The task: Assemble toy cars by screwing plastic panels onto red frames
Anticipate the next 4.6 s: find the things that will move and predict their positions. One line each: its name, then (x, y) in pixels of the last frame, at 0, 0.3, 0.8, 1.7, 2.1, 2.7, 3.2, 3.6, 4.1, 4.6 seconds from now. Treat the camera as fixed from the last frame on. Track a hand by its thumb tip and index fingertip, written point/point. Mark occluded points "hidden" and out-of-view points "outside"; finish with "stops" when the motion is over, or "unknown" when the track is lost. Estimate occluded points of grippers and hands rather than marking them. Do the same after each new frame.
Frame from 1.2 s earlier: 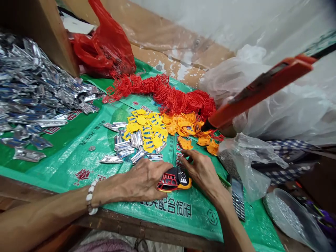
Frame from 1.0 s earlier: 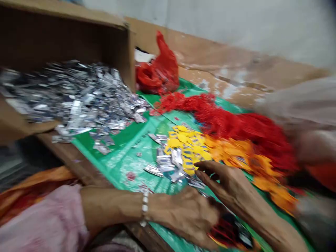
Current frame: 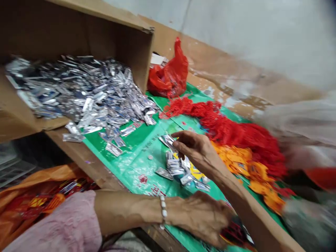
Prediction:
black, red and yellow toy car: (234, 231) (236, 235) (228, 233) (232, 231) (232, 231) (238, 236) (240, 236) stops
silver side panel: (169, 141) (250, 219) (239, 237) (233, 236) (234, 238) (238, 236) (241, 237) (240, 236) (244, 243) (243, 241)
left hand: (231, 242)/(227, 228) (222, 243)/(239, 227) (224, 242)/(240, 214) (221, 238)/(241, 221) (226, 240)/(240, 222) (228, 246)/(241, 223) (227, 251)/(252, 232) outside/(248, 235) (247, 242)/(246, 230) (247, 242)/(245, 228)
right hand: (173, 142)/(168, 139) (259, 223)/(244, 211) (252, 242)/(240, 232) outside/(244, 240) outside/(241, 243) outside/(242, 248) outside outside outside/(254, 240) outside/(257, 245)

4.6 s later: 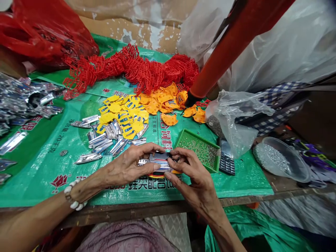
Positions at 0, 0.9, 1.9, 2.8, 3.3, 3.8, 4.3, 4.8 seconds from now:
black, red and yellow toy car: (159, 164) (161, 156) (160, 163) (160, 171) stops
silver side panel: (161, 166) (162, 159) (163, 162) (163, 169) (164, 170) (168, 170) stops
left hand: (161, 165)/(166, 154) (162, 167)/(164, 145) (159, 166)/(163, 148) (166, 190)/(161, 161) (166, 185)/(163, 163) stops
right hand: (170, 171)/(166, 162) (168, 169)/(164, 156) (164, 171)/(160, 159) (167, 174)/(157, 170) (171, 177)/(162, 165) (173, 176)/(164, 165) (169, 174)/(161, 166) (172, 174)/(161, 165)

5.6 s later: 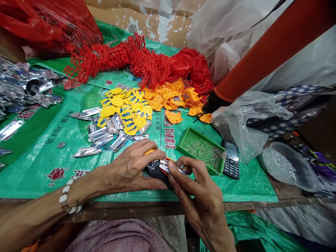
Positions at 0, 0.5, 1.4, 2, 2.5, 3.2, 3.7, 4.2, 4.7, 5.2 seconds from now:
black, red and yellow toy car: (163, 170) (163, 170) (166, 172) (167, 176) (168, 174) (170, 172) (170, 173) (170, 173) (169, 173) (171, 170)
silver side panel: (167, 167) (164, 167) (170, 169) (171, 173) (171, 170) (173, 168) stops
orange electric screwdriver: (268, 50) (268, 50) (268, 50) (268, 50) outside outside outside outside outside (332, 67)
left hand: (167, 185)/(166, 161) (167, 185)/(166, 159) (164, 184)/(168, 149) (164, 184)/(173, 169) (162, 184)/(170, 168) (162, 181)/(171, 165) (162, 183)/(171, 163) (160, 183)/(168, 164) (157, 182)/(166, 164) (170, 180)/(175, 163)
right hand: (175, 177)/(165, 163) (174, 182)/(168, 165) (174, 176)/(187, 155) (199, 167)/(210, 146) (238, 18)/outside (237, 83)/(249, 81) (238, 91)/(246, 83) (238, 93)/(252, 89) (237, 94)/(250, 91) (245, 85)/(261, 82)

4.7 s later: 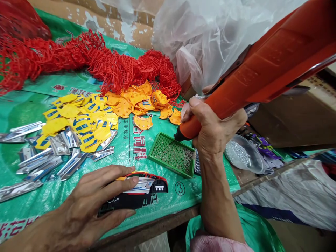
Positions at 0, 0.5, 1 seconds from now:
orange electric screwdriver: (262, 70) (253, 75) hidden
left hand: (122, 208)/(131, 182) (133, 203)/(140, 180) (135, 203)/(142, 176)
right hand: (189, 99)/(201, 95) (193, 91)/(206, 88) unknown

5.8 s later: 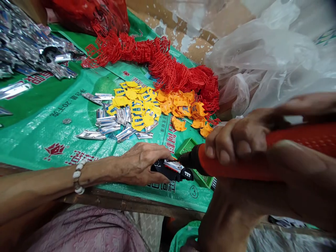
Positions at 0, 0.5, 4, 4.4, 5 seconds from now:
black, red and yellow toy car: (171, 170) (171, 163) hidden hidden hidden
silver side panel: (174, 166) (174, 159) hidden hidden hidden
red plastic car frame: hidden hidden (161, 78) (141, 73) (184, 158)
left hand: (169, 180)/(171, 165) (171, 173)/(176, 155) (165, 88)/(163, 82) (138, 75)/(131, 92) (150, 199)/(158, 192)

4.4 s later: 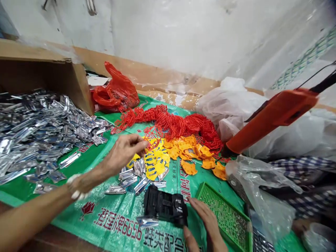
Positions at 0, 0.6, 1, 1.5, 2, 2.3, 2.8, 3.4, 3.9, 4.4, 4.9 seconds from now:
black toy car chassis: hidden (165, 209) (165, 208) (161, 213) (174, 223) (175, 224) (171, 223) (171, 220) (172, 218) (173, 220) (174, 218)
red plastic car frame: (151, 139) (197, 209) (167, 207) (162, 212) (176, 221) (177, 222) (173, 221) (169, 218) (170, 216) (172, 219) (174, 217)
yellow plastic panel with blue window: hidden hidden hidden hidden hidden (160, 167) (162, 163) (174, 214) (176, 214) stops
left hand: (150, 141)/(146, 151) outside (148, 218)/(156, 199) (147, 220)/(159, 188) (169, 235)/(172, 221) (168, 225)/(172, 223) (172, 235)/(174, 214) (171, 231)/(175, 196) (171, 234)/(176, 197) (172, 233)/(178, 210) (168, 229)/(177, 221)

